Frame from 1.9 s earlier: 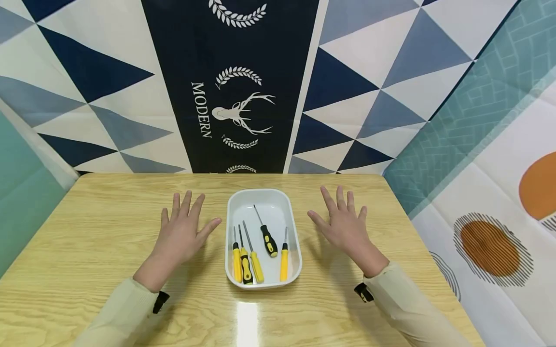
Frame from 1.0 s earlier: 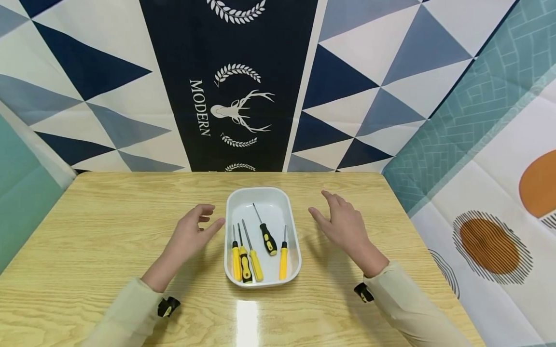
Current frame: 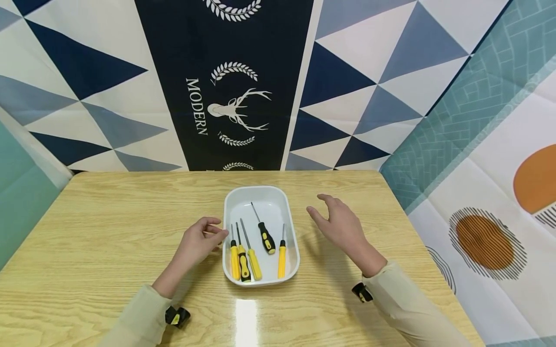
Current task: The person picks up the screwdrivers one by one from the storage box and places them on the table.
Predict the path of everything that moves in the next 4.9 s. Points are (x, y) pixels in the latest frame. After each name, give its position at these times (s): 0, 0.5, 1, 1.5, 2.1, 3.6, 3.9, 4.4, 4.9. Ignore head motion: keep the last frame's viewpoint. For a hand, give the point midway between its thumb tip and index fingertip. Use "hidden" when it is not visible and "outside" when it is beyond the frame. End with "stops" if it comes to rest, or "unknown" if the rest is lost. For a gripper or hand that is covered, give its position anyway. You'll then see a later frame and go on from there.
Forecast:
right hand: (323, 202) (321, 205) (315, 208) (310, 211) (303, 214) (276, 234) (273, 236) (267, 241) (265, 249)

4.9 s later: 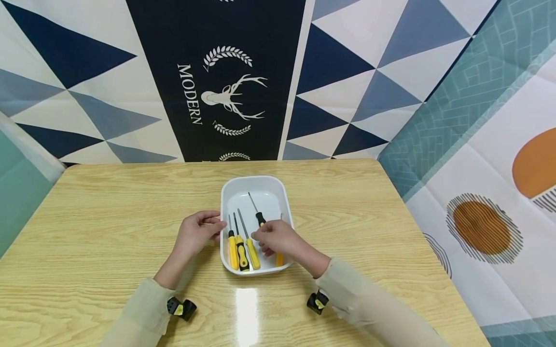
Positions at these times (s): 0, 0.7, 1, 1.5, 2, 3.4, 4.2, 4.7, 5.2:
long yellow-handled screwdriver: (248, 242) (248, 242) (248, 242) (248, 242) (249, 242) (250, 243) (249, 237) (251, 232) (250, 230)
right hand: (263, 238) (259, 245) (259, 247) (259, 251) (260, 251) (260, 253) (261, 248) (261, 242) (261, 240)

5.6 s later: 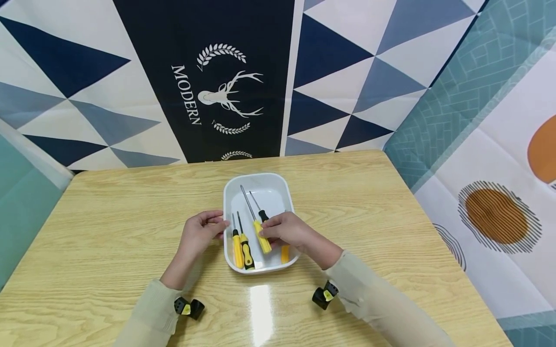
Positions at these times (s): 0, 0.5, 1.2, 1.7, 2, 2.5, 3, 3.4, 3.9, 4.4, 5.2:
long yellow-handled screwdriver: (257, 225) (264, 217) (275, 212) (278, 210) (277, 210) (283, 208) (290, 206) (297, 204) (303, 205) (304, 208) (309, 210)
right hand: (268, 233) (277, 226) (286, 221) (289, 219) (289, 219) (294, 217) (301, 214) (308, 212) (314, 213) (315, 215) (321, 218)

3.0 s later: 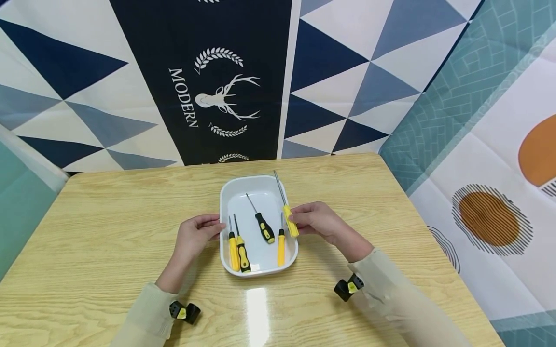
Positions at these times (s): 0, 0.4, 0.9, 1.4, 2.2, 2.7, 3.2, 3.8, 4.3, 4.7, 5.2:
long yellow-handled screwdriver: (287, 208) (293, 206) (299, 208) (300, 210) (304, 213) stops
right hand: (298, 216) (304, 214) (310, 216) (311, 218) (317, 220) (319, 221) (318, 222) (318, 223) (321, 221) (323, 218) (324, 209)

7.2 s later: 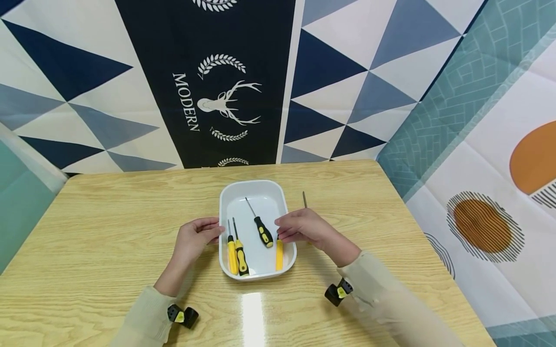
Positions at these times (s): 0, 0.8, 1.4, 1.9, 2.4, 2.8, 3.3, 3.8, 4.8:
right hand: (285, 225) (273, 231) (268, 236) (258, 242) (254, 247) (250, 252) (250, 254) (248, 255) (248, 259)

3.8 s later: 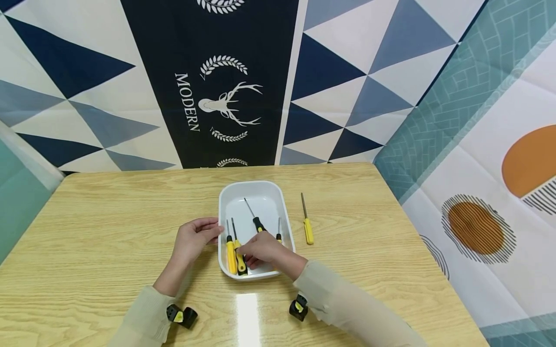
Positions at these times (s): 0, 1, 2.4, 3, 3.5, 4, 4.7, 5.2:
black and yellow screwdriver with yellow neck: (237, 246) (237, 246) (242, 240) (245, 238) (245, 236) (246, 234) (250, 231) (253, 228)
right hand: (247, 255) (247, 259) (253, 253) (254, 249) (254, 248) (254, 245) (259, 241) (262, 239)

